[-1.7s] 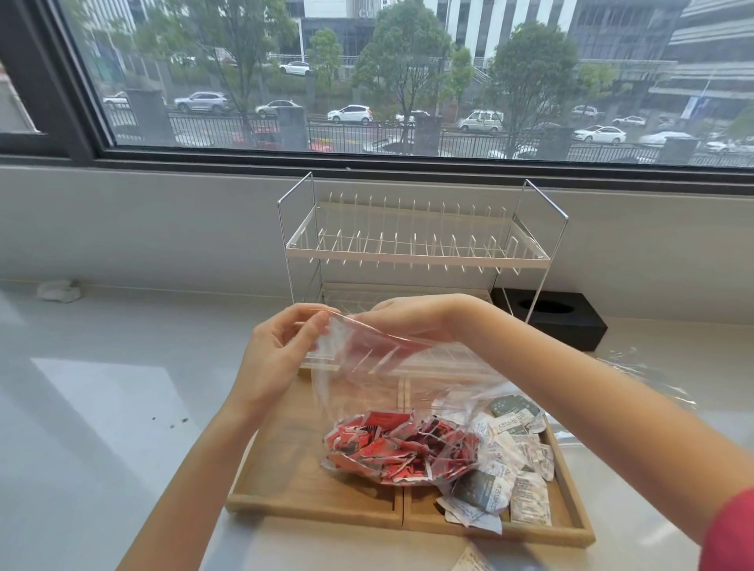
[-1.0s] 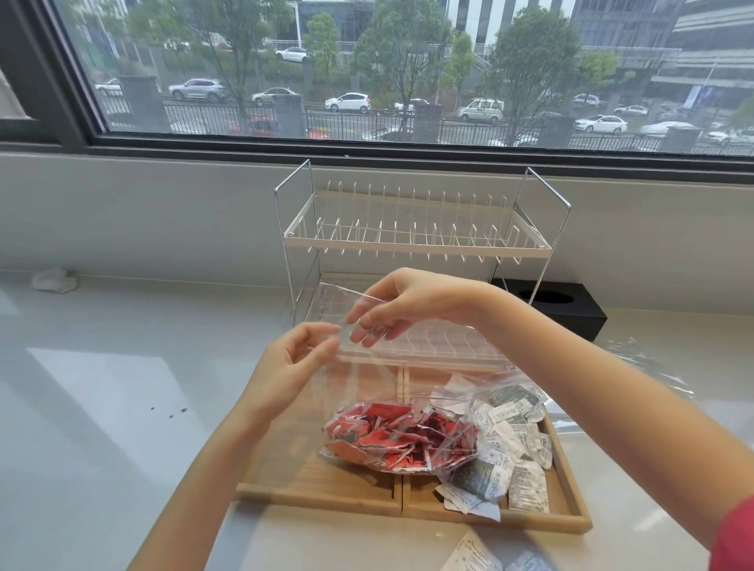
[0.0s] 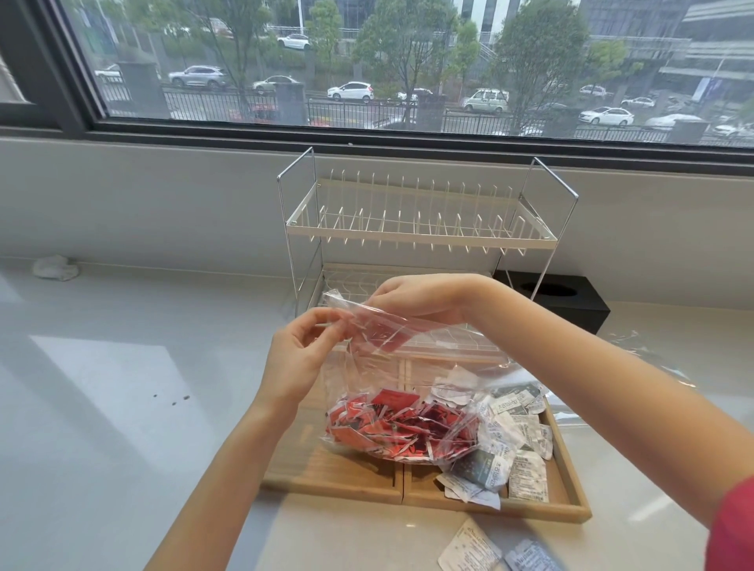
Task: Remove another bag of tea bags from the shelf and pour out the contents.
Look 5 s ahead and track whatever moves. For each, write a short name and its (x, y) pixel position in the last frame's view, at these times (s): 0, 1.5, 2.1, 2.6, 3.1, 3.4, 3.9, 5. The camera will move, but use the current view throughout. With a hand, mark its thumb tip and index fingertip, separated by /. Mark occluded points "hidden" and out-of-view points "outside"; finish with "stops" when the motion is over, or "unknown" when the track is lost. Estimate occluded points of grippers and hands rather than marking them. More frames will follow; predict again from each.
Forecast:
clear plastic bag: (403, 379) (406, 379) (407, 382) (411, 381) (409, 375) (408, 363) (411, 364) (410, 352)
left hand: (347, 320)/(355, 317) (348, 343)/(353, 324) (352, 289)/(358, 306) (346, 291)/(353, 303) (332, 284)/(344, 292) (333, 282)/(344, 290) (317, 276)/(331, 285) (296, 263)/(310, 266)
right hand: (350, 320)/(353, 342) (375, 291)/(364, 290) (372, 283)/(357, 285) (394, 294)/(385, 319) (425, 310)/(446, 339) (448, 277)/(446, 293) (476, 317)/(475, 338) (543, 289)/(523, 266)

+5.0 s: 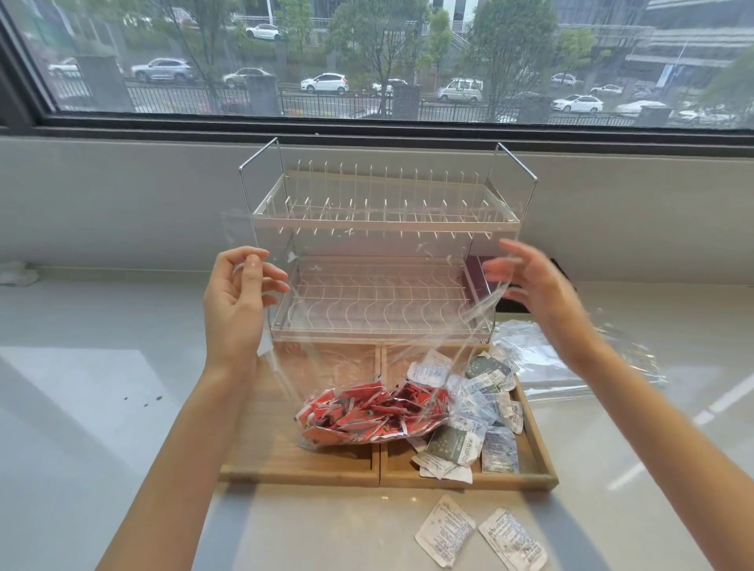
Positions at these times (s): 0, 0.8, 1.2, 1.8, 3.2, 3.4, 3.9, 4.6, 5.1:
clear plastic bag: (375, 336) (370, 329) (369, 334) (338, 372) (329, 355) (323, 342) (322, 342) (321, 261) (382, 228)
bunch of red tea bags: (372, 413) (366, 408) (365, 407) (353, 443) (322, 385) (324, 389) (328, 397) stops
left hand: (256, 253)/(269, 255) (338, 412)/(312, 381) (337, 420)/(323, 398) (300, 427)/(313, 427) (242, 347)/(262, 341) (243, 353)/(238, 321) (214, 290)/(224, 276) (152, 170)/(185, 179) (236, 222)/(257, 200)
right hand: (497, 267)/(483, 248) (412, 409)/(421, 370) (415, 413)/(411, 378) (403, 414)/(415, 392) (405, 316)/(395, 324) (412, 334)/(406, 312) (414, 268)/(401, 274) (434, 168)/(418, 166) (524, 200)/(525, 188)

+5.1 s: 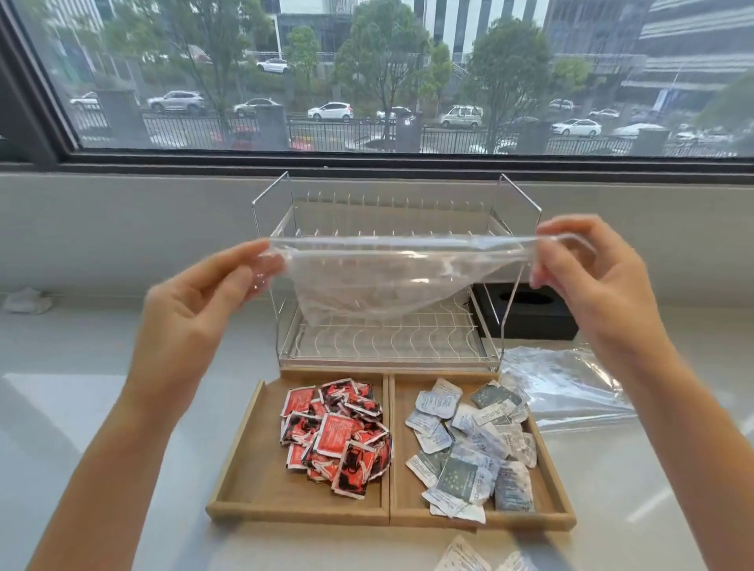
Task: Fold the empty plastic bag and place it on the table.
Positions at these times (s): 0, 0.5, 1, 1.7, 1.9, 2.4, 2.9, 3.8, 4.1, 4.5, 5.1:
clear plastic bag: (395, 271) (411, 415) (418, 428) (414, 422) (414, 431) (412, 430) (410, 431) (540, 372) (617, 364) (670, 339) (599, 365)
left hand: (254, 266)/(275, 245) (315, 510)/(327, 473) (326, 453)/(337, 475) (319, 461)/(326, 467) (315, 461)/(324, 465) (325, 420)/(326, 422) (323, 421)/(321, 404) (441, 345)/(452, 342) (536, 327)/(554, 328) (607, 288)/(621, 285) (564, 393)/(552, 381)
right hand: (533, 242)/(534, 231) (504, 493)/(497, 467) (511, 466)/(507, 458) (496, 416)/(492, 422) (495, 424)/(490, 429) (498, 442)/(493, 447) (509, 421)/(501, 419) (675, 347)/(687, 333) outside outside (704, 386)/(687, 390)

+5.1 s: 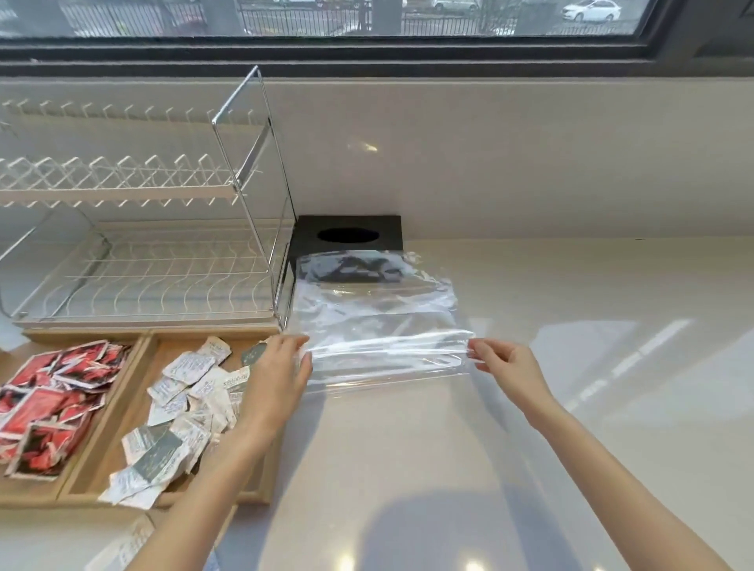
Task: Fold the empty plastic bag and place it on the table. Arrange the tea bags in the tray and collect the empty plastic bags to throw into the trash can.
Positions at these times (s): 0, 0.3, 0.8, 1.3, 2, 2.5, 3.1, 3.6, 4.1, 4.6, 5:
white tea bag: (120, 546) (120, 546) (120, 546) (120, 546) (133, 548) (142, 549) (96, 514) (174, 455) hidden hidden hidden
white tea bag: outside outside outside outside outside (185, 568) (165, 524) (203, 457) hidden hidden hidden
pile of white and green tea bags: (191, 414) (191, 414) (191, 414) (191, 414) (191, 414) (191, 414) (191, 414) (202, 403) (216, 396) (212, 396) (203, 401)
left hand: (307, 357)/(306, 342) (322, 374)/(313, 373) (331, 379)/(319, 355) (300, 407)/(291, 353) (115, 558)/(143, 501) outside/(134, 563) (56, 539)/(100, 510) (166, 472)/(178, 422) (180, 454)/(195, 404) (180, 440)/(186, 383) (237, 428)/(239, 368)
right hand: (475, 342)/(465, 345) (463, 358)/(456, 352) (452, 377)/(450, 358) (390, 396)/(393, 346) (202, 538)/(214, 493) outside/(206, 517) (162, 532)/(171, 500) (196, 461)/(215, 408) (194, 455)/(206, 392) (188, 432)/(209, 375) (271, 436)/(283, 371)

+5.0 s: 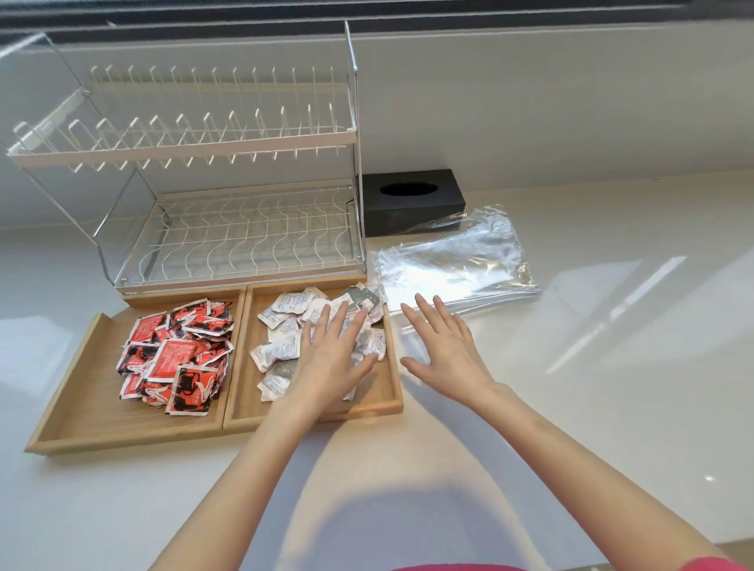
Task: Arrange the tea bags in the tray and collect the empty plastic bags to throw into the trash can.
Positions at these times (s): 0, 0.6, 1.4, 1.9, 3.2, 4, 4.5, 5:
clear plastic bag: (454, 265) (453, 263) (459, 277) (458, 269) (490, 354) (490, 372) (408, 448) outside
clear plastic bag: (456, 273) (455, 271) (460, 281) (459, 273) (487, 356) (488, 375) (406, 454) outside
left hand: (379, 345)/(367, 299) (449, 317)/(444, 278) (455, 316)/(454, 315) (442, 352)/(450, 332) (466, 344)/(470, 334) (453, 357)/(449, 350) (339, 479)/(345, 469) outside
right hand: (406, 351)/(406, 297) (517, 309)/(492, 273) (530, 365)/(510, 335) (518, 354)/(510, 328) (542, 329)/(554, 298) (548, 345)/(541, 342) (469, 403)/(467, 403) outside

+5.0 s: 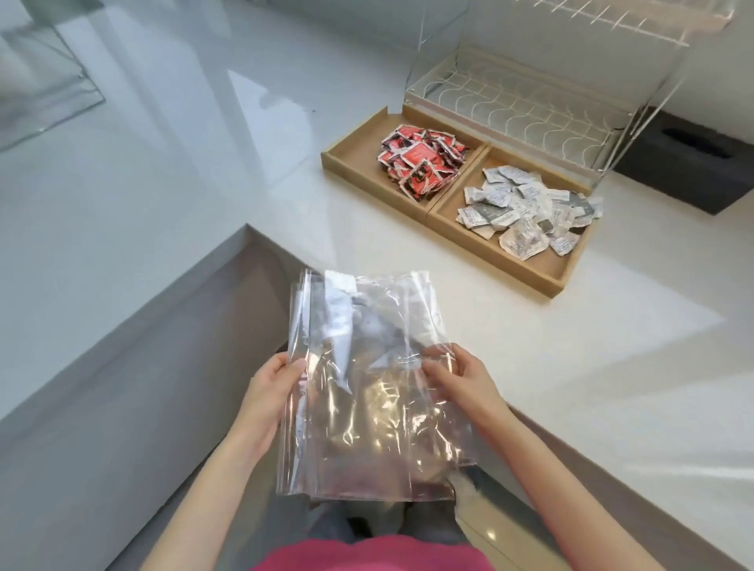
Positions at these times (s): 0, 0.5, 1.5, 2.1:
clear plastic bag: (371, 386) (312, 425) (314, 391) (314, 387)
clear plastic bag: (365, 389) (306, 428) (314, 392) (314, 388)
left hand: (304, 363)/(310, 367) (255, 407)/(258, 408) (296, 394)/(288, 397) (305, 397)/(286, 386)
right hand: (420, 365)/(416, 359) (352, 390)/(350, 387) (335, 374)/(337, 370) (326, 372)/(332, 360)

